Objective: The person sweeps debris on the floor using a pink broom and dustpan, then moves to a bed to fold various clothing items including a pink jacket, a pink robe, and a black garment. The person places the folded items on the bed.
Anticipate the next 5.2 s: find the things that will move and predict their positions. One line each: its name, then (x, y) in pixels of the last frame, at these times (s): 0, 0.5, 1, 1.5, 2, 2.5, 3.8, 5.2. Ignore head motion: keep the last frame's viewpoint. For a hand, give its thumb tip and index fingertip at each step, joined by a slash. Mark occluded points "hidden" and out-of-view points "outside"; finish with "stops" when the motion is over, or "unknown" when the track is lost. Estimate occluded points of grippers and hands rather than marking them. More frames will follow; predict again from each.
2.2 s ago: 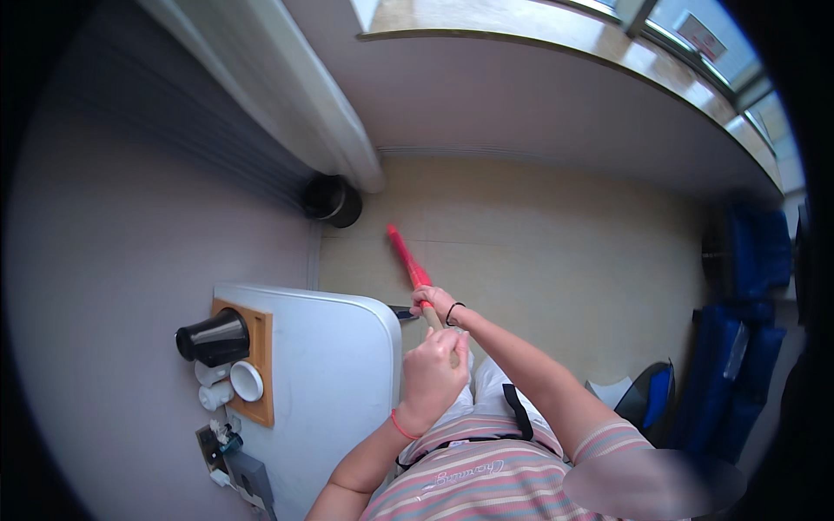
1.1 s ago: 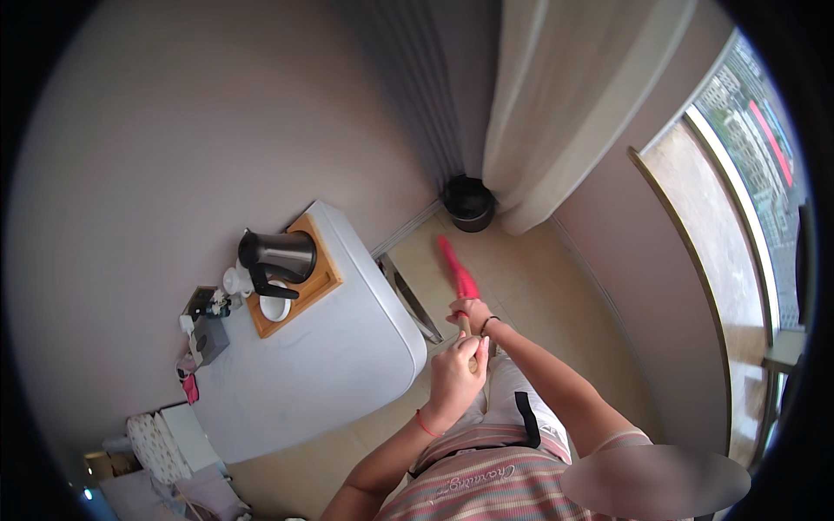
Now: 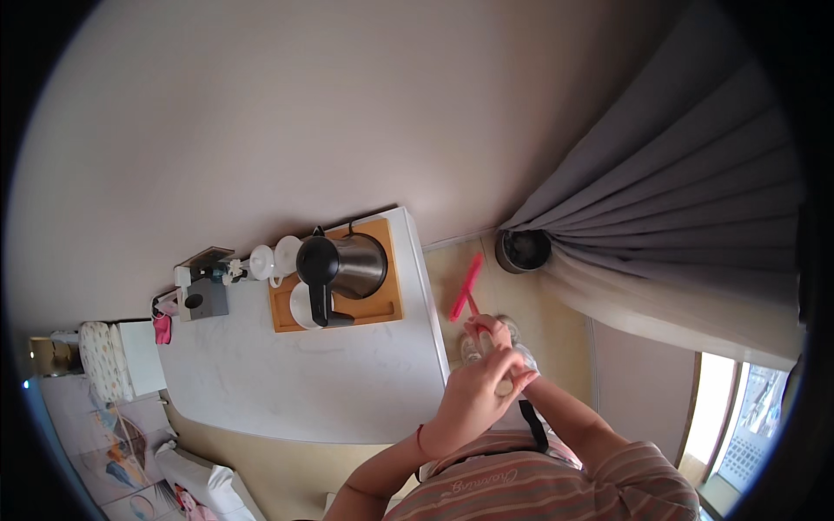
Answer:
pink broom: (470, 302) (468, 237) (479, 210) (469, 230) (469, 230) hidden hidden hidden
left hand: (528, 376)/(518, 366) (504, 352)/(495, 333) (462, 394)/(457, 386) (476, 398)/(470, 393) (499, 422)/(493, 422) (480, 484)/(475, 481) (395, 507)/(396, 504) (234, 484)/(237, 479)
right hand: (468, 328)/(473, 326) (461, 217)/(468, 217) (472, 189)/(482, 173) (476, 266)/(473, 259) (497, 332)/(509, 325) (452, 400)/(463, 389) (308, 472)/(320, 462) (192, 412)/(195, 411)

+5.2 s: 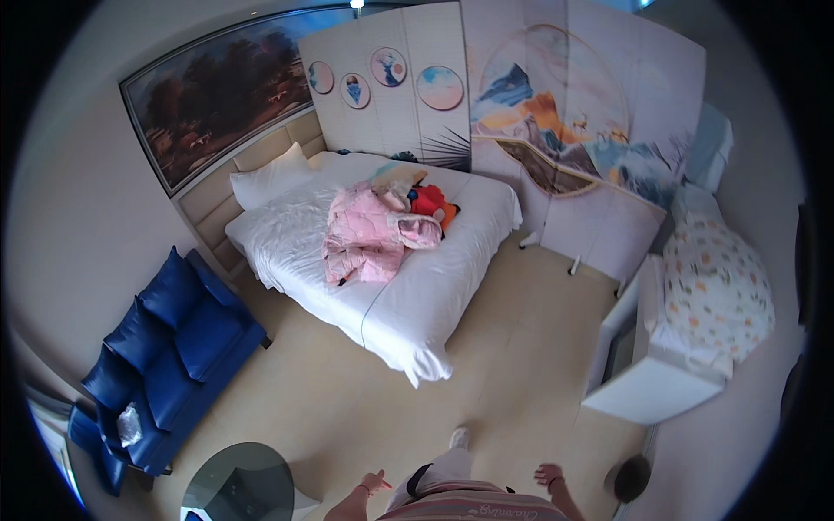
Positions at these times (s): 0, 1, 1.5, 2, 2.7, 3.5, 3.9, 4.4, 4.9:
pink hooded puffer jacket: (369, 238) (369, 238) (369, 238) (359, 245) (369, 212) (397, 192) (374, 213) (351, 219) (372, 226)
left hand: (382, 473)/(387, 486) (438, 359)/(439, 366) (425, 327)/(428, 332) (461, 312)/(461, 323) (438, 226)/(422, 223) (415, 182)/(408, 184) (388, 169)/(360, 159) (368, 178)/(357, 168) (367, 159)/(356, 163)
right hand: (536, 468)/(533, 469) (544, 310)/(545, 313) (491, 286)/(495, 291) (429, 245)/(430, 240) (419, 211)/(419, 222) (385, 151)/(384, 167) (404, 174)/(395, 178) (378, 166)/(375, 170) (392, 173)/(385, 180)

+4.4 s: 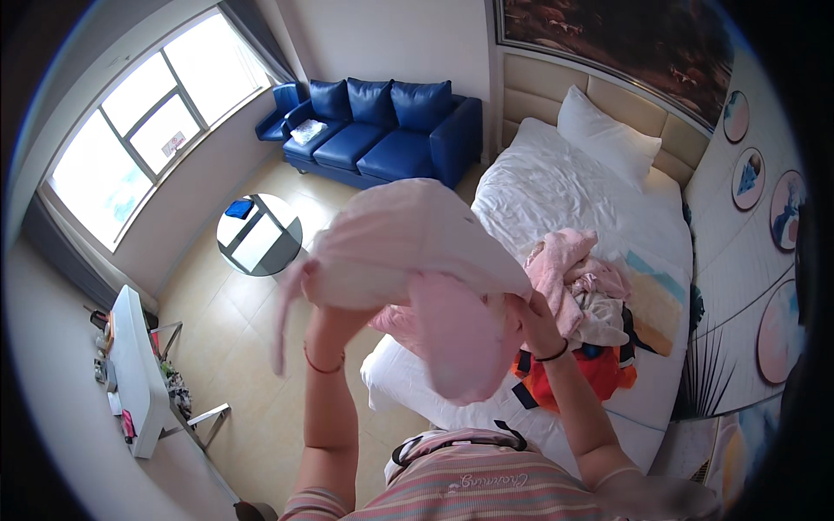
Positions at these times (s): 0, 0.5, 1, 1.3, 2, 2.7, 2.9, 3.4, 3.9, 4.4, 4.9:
pink hooded puffer jacket: (424, 280) (410, 317) (469, 351) (495, 307) (446, 378) (394, 329) (433, 345) (436, 353) (441, 361) (439, 353) (441, 353)
left hand: (398, 290)/(393, 261) (386, 276)/(394, 256) (401, 328)/(407, 317) (420, 358)/(431, 346) (379, 386)/(374, 375) (406, 401)/(409, 388) (440, 448)/(445, 437) (390, 421)/(398, 441) (386, 425)/(405, 424) (430, 402)/(419, 390) (476, 386)/(480, 366)
right hand: (503, 300)/(492, 295) (456, 336)/(444, 324) (508, 307)/(490, 309) (546, 268)/(532, 266) (505, 365)/(495, 343) (495, 333)/(491, 332) (527, 368)/(528, 369) (471, 427)/(462, 416) (509, 362)/(515, 354) (504, 318)/(518, 321) (499, 308)/(502, 306)

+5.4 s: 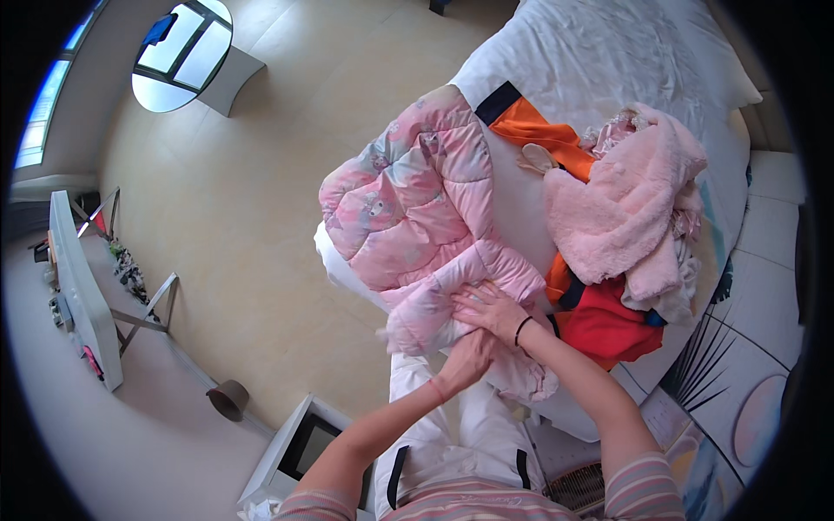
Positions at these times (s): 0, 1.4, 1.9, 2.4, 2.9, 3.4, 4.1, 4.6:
left hand: (483, 362)/(489, 342) (478, 353)/(492, 356) (457, 371)/(480, 367) (423, 372)/(466, 359) (464, 334)/(466, 324) (485, 336)/(481, 324) (458, 343)/(449, 329) (406, 324)/(395, 312)
right hand: (474, 320)/(456, 311) (548, 339)/(534, 342) (566, 327)/(541, 336) (573, 300)/(548, 304) (512, 294)/(531, 281) (529, 294)/(531, 279) (530, 294)/(532, 283) (517, 302)/(513, 280)

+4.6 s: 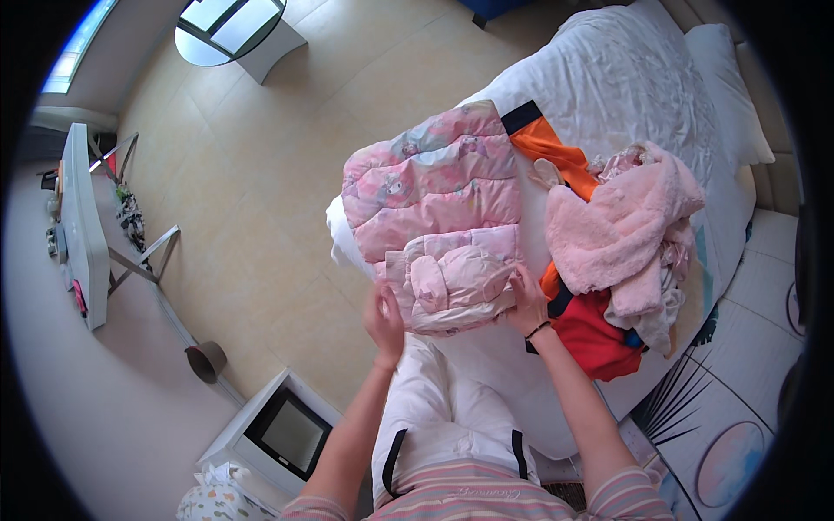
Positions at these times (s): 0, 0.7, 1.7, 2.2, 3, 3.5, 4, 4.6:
pink hooded puffer jacket: (439, 219) (438, 232) (438, 227) (436, 222) (434, 217) (430, 219) (452, 277) (447, 265)
left hand: (404, 300)/(396, 287) (404, 309)/(402, 294) (432, 299)/(426, 296) (479, 339)/(477, 296) (409, 301)/(427, 279) (402, 301)/(415, 266) (394, 296)/(401, 298) (442, 281)/(429, 251)
right hand: (509, 300)/(509, 277) (518, 315)/(518, 291) (520, 297)/(522, 279) (509, 303)/(522, 267) (515, 275)/(492, 268) (513, 275)/(489, 256) (520, 266)/(522, 254) (468, 271)/(473, 240)

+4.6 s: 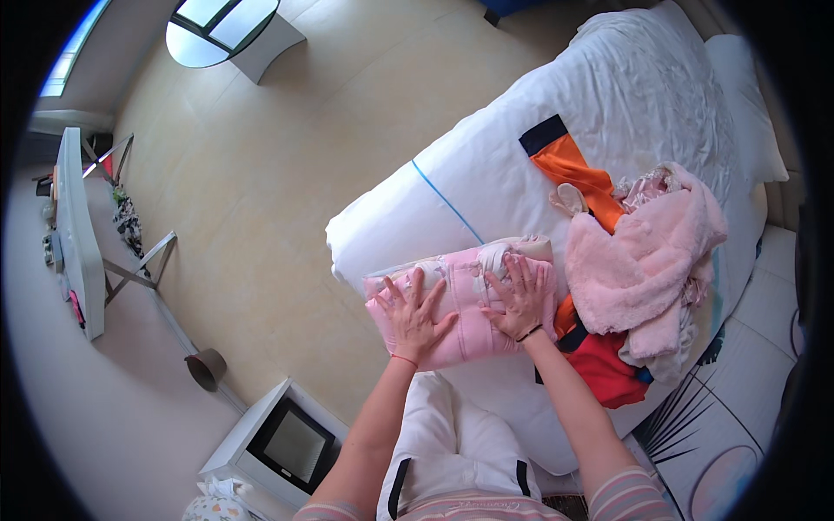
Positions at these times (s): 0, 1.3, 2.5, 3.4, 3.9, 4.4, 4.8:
pink hooded puffer jacket: (461, 303) (450, 281) (495, 276) stops
fluffy pink robe: (645, 264) (645, 264) (696, 360) (698, 366) (692, 436) outside outside
black, red and orange garment: (597, 365) (597, 365) (597, 365) (657, 347) (641, 407) (716, 502) (716, 502)
pink satin dress with white lace: (687, 319) (687, 319) (687, 319) (676, 267) (657, 300) (675, 305) (675, 305)
left hand: (455, 315)/(441, 283) (370, 305)/(366, 296) (451, 335)/(446, 332) (649, 325)/(636, 332) (604, 399)/(593, 400) (635, 489)/(679, 450) (676, 508)/(663, 502)
right hand: (483, 307)/(490, 274) (507, 243)/(532, 228) (600, 375)/(615, 365) (625, 409)/(622, 410) (675, 478)/(675, 476) outside outside

